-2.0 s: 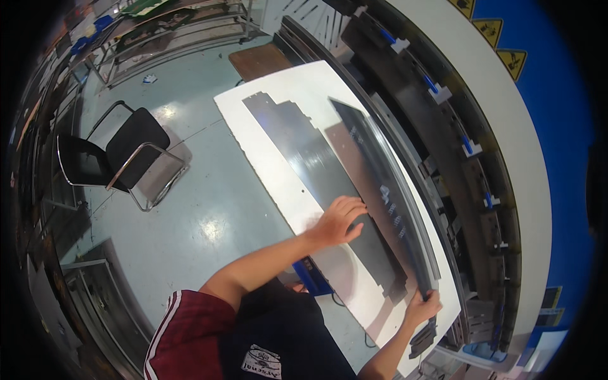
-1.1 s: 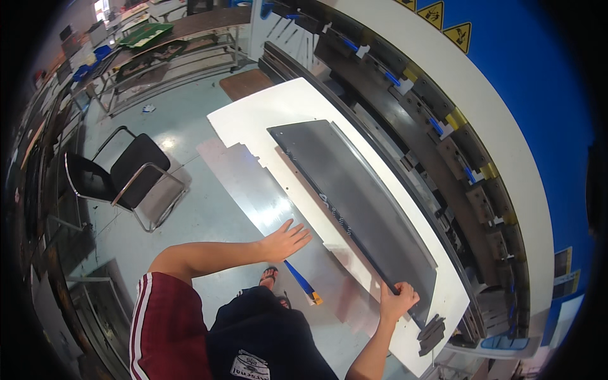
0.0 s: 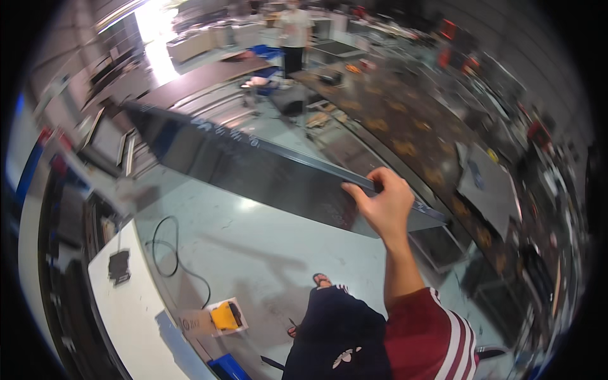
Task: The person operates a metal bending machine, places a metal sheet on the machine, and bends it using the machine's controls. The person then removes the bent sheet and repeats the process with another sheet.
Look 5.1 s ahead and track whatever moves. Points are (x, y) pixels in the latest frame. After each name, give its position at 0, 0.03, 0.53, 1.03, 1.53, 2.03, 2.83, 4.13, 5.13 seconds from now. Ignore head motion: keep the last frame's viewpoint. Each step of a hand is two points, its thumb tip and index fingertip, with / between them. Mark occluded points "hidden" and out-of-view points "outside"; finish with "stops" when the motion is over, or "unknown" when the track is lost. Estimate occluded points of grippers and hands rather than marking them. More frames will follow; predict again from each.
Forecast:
wide dark bent metal panel: (271, 179) (299, 169) (439, 135) hidden hidden hidden hidden hidden hidden
left hand: (237, 367)/(221, 365) (238, 360)/(222, 357) (296, 308)/(284, 306) (320, 319)/(317, 329) (261, 237)/(261, 244) (296, 249)/(308, 248) (199, 260)/(207, 261) (225, 199)/(236, 199) (227, 194)/(237, 195)
right hand: (339, 190)/(363, 185) (355, 185)/(378, 184) (434, 170)/(440, 170) (420, 175)/(423, 174) (334, 121)/(338, 119) (160, 165)/(154, 158) (128, 153)/(126, 149) (124, 140)/(123, 133) (131, 157)/(125, 151)

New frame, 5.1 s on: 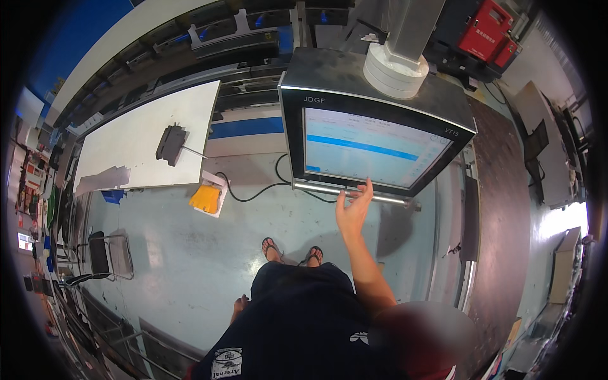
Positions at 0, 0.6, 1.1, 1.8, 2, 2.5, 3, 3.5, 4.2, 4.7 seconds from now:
narrow notched metal strip: hidden hidden hidden hidden hidden hidden (101, 182) (103, 165) (140, 112) (132, 118)
left hand: (246, 291)/(248, 297) (244, 288)/(246, 295) (243, 292)/(247, 299) (227, 301)/(232, 305) (220, 302)/(226, 305) (212, 349)/(221, 351) (198, 322)/(208, 324) (119, 245)/(122, 248) (109, 159)/(110, 157) (121, 126)/(122, 119)
right hand: (341, 194)/(368, 179) (321, 181)/(346, 159) (353, 198)/(379, 187) (377, 197)/(401, 191) (331, 224)/(345, 216) (183, 258)/(186, 248) (122, 189)/(119, 171) (124, 153)/(122, 150) (166, 104)/(165, 100) (158, 108)/(152, 103)

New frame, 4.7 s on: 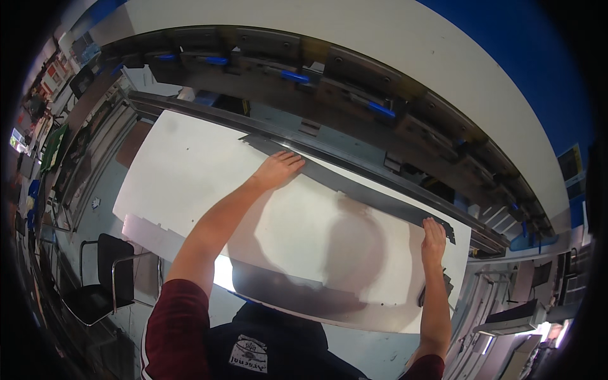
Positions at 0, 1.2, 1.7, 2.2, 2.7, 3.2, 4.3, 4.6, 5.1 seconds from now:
narrow notched metal strip: (350, 187) (334, 158) (336, 159) (336, 160) (339, 162) (340, 163) (328, 158) stops
left hand: (294, 169)/(303, 157) (343, 188)/(343, 170) (342, 187)/(343, 169) (342, 187)/(343, 168) (340, 187)/(341, 168) (340, 187)/(341, 168) (342, 186)/(339, 160) (333, 168)/(327, 157) (325, 142)/(323, 149)
right hand: (429, 230)/(426, 218) (397, 237)/(411, 231) stops

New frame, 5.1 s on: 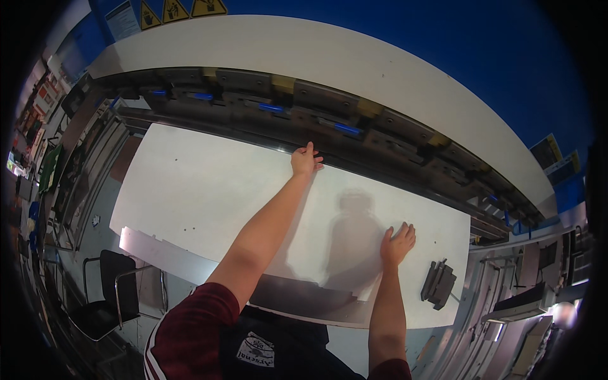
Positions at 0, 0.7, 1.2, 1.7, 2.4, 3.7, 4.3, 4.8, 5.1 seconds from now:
narrow notched metal strip: (318, 155) (255, 169) (330, 171) (316, 170) (321, 157) stops
left hand: (311, 141)/(311, 148) (235, 175)/(238, 171) (318, 168)/(316, 156) (355, 166)/(353, 157) (326, 172)/(314, 164) (332, 169)/(301, 153) stops

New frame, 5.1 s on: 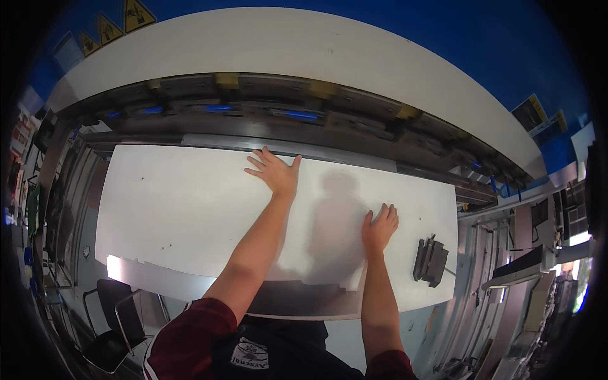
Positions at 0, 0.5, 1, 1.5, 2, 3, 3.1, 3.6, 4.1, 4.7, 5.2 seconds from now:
narrow notched metal strip: (291, 148) (289, 148) (294, 140) (294, 139) (271, 153) (265, 190) (265, 190) (265, 190) (282, 197) (273, 194) (265, 215)
narrow notched metal strip: hidden hidden hidden hidden hidden (207, 279) (209, 244) (272, 161) (264, 172) (262, 160) (276, 151)
left hand: (298, 158)/(263, 148) (299, 154)/(270, 139) (293, 146)/(279, 133) (292, 147)/(280, 134) (273, 176)/(262, 173) (220, 285)/(223, 277) (219, 252)/(222, 243) (310, 166)/(315, 155) (269, 202)/(266, 186) (245, 176)/(243, 144) (305, 189)/(299, 168)
right hand: (370, 214)/(386, 205) (372, 213)/(387, 205) (377, 211)/(389, 203) (378, 208)/(390, 201) (377, 208)/(390, 201) (422, 214)/(417, 209) (417, 228)/(416, 223) (383, 247)/(391, 241) (356, 246)/(368, 236) (320, 229)/(325, 224) (321, 237)/(326, 234)

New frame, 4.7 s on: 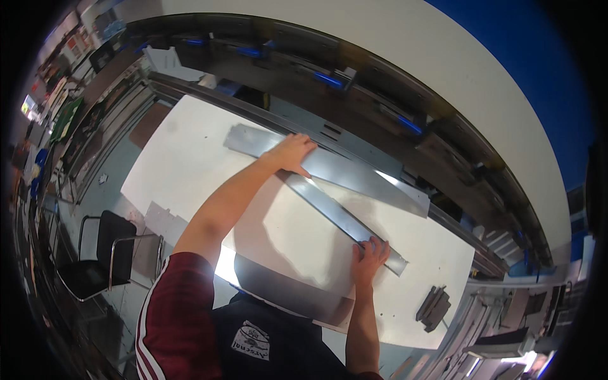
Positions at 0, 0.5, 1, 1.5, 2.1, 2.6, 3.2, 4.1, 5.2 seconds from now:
narrow notched metal strip: (318, 199) (306, 216) stops
narrow notched metal strip: (328, 166) (341, 164) (344, 161) (342, 159) (339, 158) (340, 158) (338, 155) (335, 151) (333, 154)
left hand: (307, 175)/(315, 145) (354, 206)/(356, 186) (361, 203)/(360, 181) (356, 198)/(356, 178) (352, 194)/(351, 175) (350, 194)/(350, 175) unknown
right hand: (355, 247)/(361, 244) (354, 254)/(359, 253) (365, 258)/(372, 256) (410, 288)/(414, 289) stops

